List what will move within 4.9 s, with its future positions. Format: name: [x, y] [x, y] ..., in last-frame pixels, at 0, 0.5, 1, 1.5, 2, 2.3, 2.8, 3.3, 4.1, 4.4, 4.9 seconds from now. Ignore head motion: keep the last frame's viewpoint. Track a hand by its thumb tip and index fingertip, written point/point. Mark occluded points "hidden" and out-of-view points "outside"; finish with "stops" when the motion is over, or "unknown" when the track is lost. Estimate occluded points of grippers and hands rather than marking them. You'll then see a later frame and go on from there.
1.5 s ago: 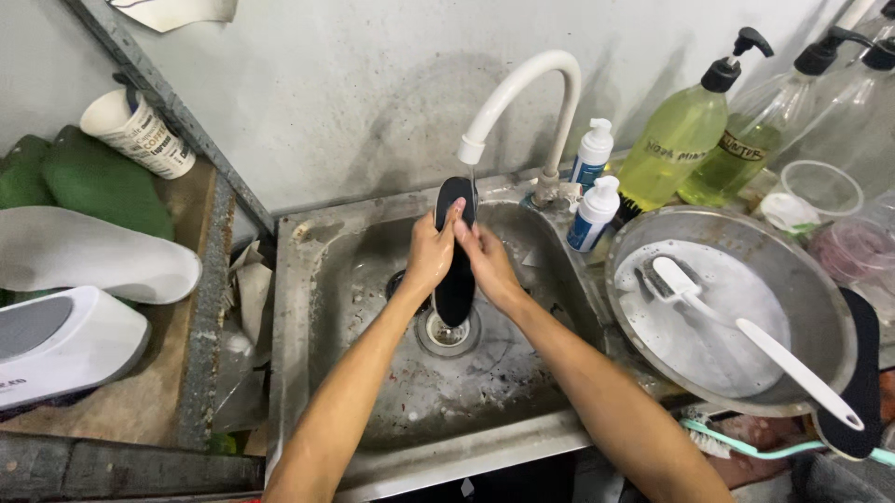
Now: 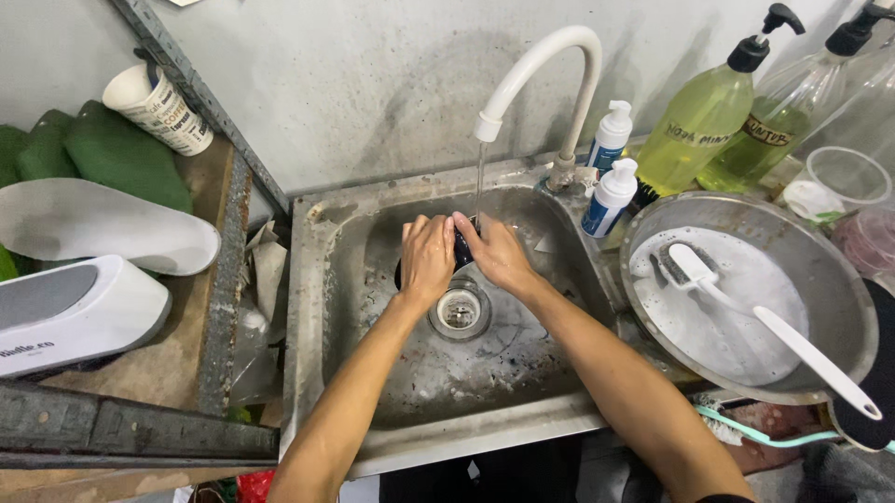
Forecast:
black shoe insole: [460, 249] [480, 244] [490, 245] [488, 225] [479, 236] [480, 258] [477, 263] [482, 264] [481, 276] [485, 279] [480, 271]
left hand: [451, 229]/[450, 246] [471, 228]/[470, 246] [482, 220]/[485, 238] [443, 211]/[444, 233] [442, 220]/[458, 240] [461, 226]/[469, 246] [452, 218]/[449, 245] [455, 223]/[463, 244] [460, 219]/[467, 237] [456, 219]/[475, 249] [447, 222]/[462, 227]
right hand: [451, 222]/[467, 247] [487, 208]/[492, 230] [503, 205]/[497, 236] [546, 182]/[535, 216] [493, 206]/[510, 217] [471, 240]/[477, 243] [467, 241]/[466, 230] [469, 239]/[479, 249] [471, 216]/[477, 233] [491, 207]/[492, 241] [466, 215]/[468, 212]

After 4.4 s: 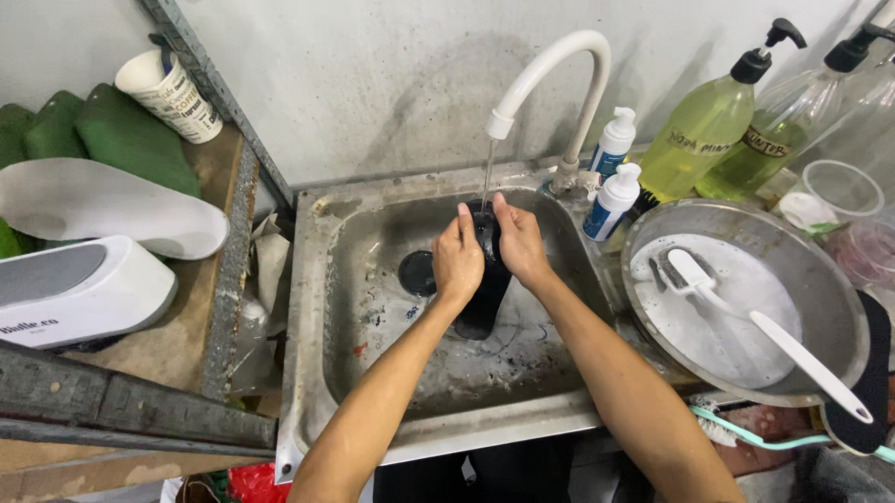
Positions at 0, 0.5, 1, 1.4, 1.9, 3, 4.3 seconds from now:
black shoe insole: [488, 275] [484, 267] [498, 246] [489, 261] [478, 249] [473, 249] [495, 243]
left hand: [464, 214]/[480, 245] [454, 217]/[468, 223] [487, 230]/[484, 236] [480, 237]/[481, 245] [465, 228]/[461, 245] [452, 224]/[464, 256] [463, 221]/[481, 241]
right hand: [497, 205]/[496, 239] [473, 211]/[474, 208] [522, 210]/[517, 181] [480, 220]/[493, 246] [493, 208]/[485, 233] [472, 226]/[497, 238] [494, 205]/[485, 208]

